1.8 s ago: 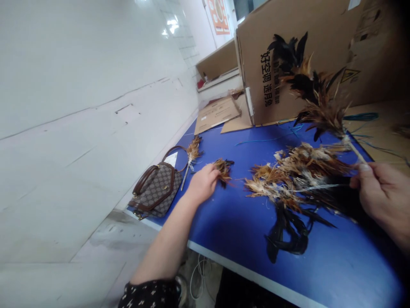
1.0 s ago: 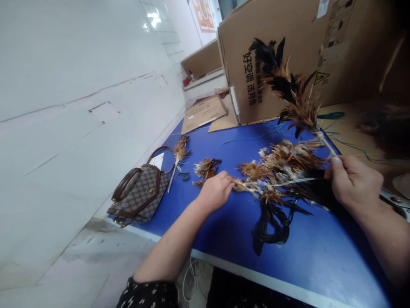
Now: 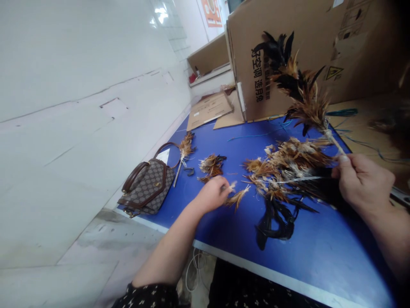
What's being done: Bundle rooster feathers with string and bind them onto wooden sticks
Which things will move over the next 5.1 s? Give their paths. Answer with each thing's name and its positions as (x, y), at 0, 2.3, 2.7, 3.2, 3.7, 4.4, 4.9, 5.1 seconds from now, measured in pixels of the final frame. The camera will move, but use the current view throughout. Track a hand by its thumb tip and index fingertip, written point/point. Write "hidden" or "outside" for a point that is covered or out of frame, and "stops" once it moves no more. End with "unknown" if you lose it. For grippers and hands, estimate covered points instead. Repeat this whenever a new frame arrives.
wooden stick bound with brown and black feathers: (302, 92) (315, 86) (314, 85) (309, 88) (305, 92) (298, 98) stops
small tuft of light brown feathers: (236, 195) (258, 172) (254, 167) (261, 171) (254, 169) (196, 177) (202, 170) (205, 168)
left hand: (230, 189)/(228, 191) (250, 169)/(255, 171) (247, 163)/(249, 164) (259, 168)/(256, 171) (251, 171)/(251, 173) (202, 170)/(196, 175) (196, 170)/(195, 165) (200, 169)/(201, 166)
right hand: (340, 161)/(335, 169) (349, 158)/(341, 167) (347, 159)/(341, 168) (346, 158)/(339, 168) (343, 160)/(337, 169) (338, 162)/(335, 169) stops

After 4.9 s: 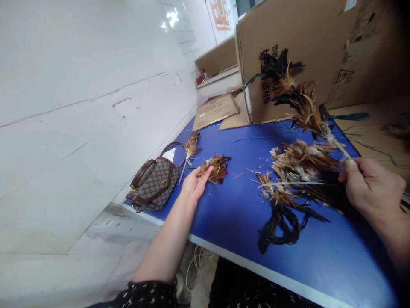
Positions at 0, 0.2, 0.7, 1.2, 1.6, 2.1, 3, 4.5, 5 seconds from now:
wooden stick bound with brown and black feathers: (304, 104) (304, 103) (355, 63) (277, 84) (245, 102) (193, 103) (131, 132) (126, 95) (119, 107)
left hand: (201, 169)/(201, 165) (205, 168)/(206, 165) (276, 175)/(276, 178) (329, 138)/(318, 144) (282, 126)/(278, 138) (232, 110)/(236, 119) (159, 122)/(165, 124) (127, 118)/(144, 116) (116, 122)/(134, 119)
right hand: (347, 167)/(343, 174) (347, 166)/(343, 174) (387, 155)/(371, 161) (330, 167)/(320, 175) (304, 174)/(299, 178) (338, 159)/(334, 161) (283, 144)/(282, 146) (276, 184)/(266, 188) (282, 172)/(273, 175)

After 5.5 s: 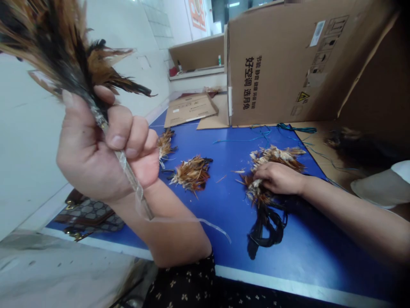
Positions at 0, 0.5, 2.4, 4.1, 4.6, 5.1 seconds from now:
wooden stick bound with brown and black feathers: (66, 62) (76, 58) (171, 66) (166, 68) (167, 69) (160, 67)
left hand: (52, 90)/(107, 90) (57, 85)/(112, 89) (161, 86)/(188, 99) (149, 83)/(184, 99) stops
right hand: (265, 181)/(256, 183) (261, 179)/(265, 182) unknown

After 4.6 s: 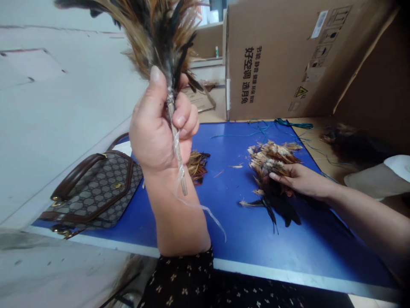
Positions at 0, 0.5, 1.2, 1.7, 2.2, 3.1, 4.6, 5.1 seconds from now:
wooden stick bound with brown and black feathers: (163, 44) (154, 40) (138, 36) (142, 44) (273, 93) hidden (299, 115) (244, 90)
handful of brown and white feathers: (273, 169) (275, 165) (270, 161) (259, 156) (282, 152) (278, 159) (282, 168) (271, 170)
left hand: (140, 63)/(183, 80) (142, 64)/(183, 82) (128, 60)/(165, 77) (165, 76)/(178, 91) (286, 136)/(277, 139) unknown
right hand: (268, 176)/(267, 182) (273, 177)/(279, 180) (269, 152)/(272, 162) (250, 158)/(254, 162) (275, 156)/(283, 161) (283, 157)/(277, 163) (270, 168)/(272, 174) (264, 167)/(263, 172)

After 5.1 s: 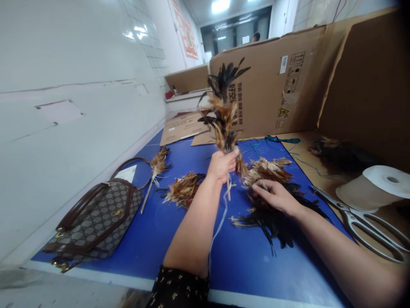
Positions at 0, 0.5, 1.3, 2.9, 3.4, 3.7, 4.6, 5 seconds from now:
wooden stick bound with brown and black feathers: (224, 121) (263, 136) (260, 133) (240, 129) (253, 133) (236, 128) hidden hidden
handful of brown and white feathers: (260, 187) (268, 179) (269, 173) (275, 170) (267, 174) (265, 175) (264, 163) (177, 186)
left hand: (245, 149)/(228, 161) (275, 168)/(261, 172) (273, 167)/(257, 171) (249, 164)/(237, 163) (265, 164)/(251, 169) (249, 157)/(234, 163) unknown
right hand: (252, 185)/(253, 190) (264, 175)/(266, 175) (266, 173)/(270, 170) (276, 167)/(279, 169) (266, 173)/(266, 174) (268, 171)/(265, 170) (259, 162)/(259, 158) (179, 188)/(186, 185)

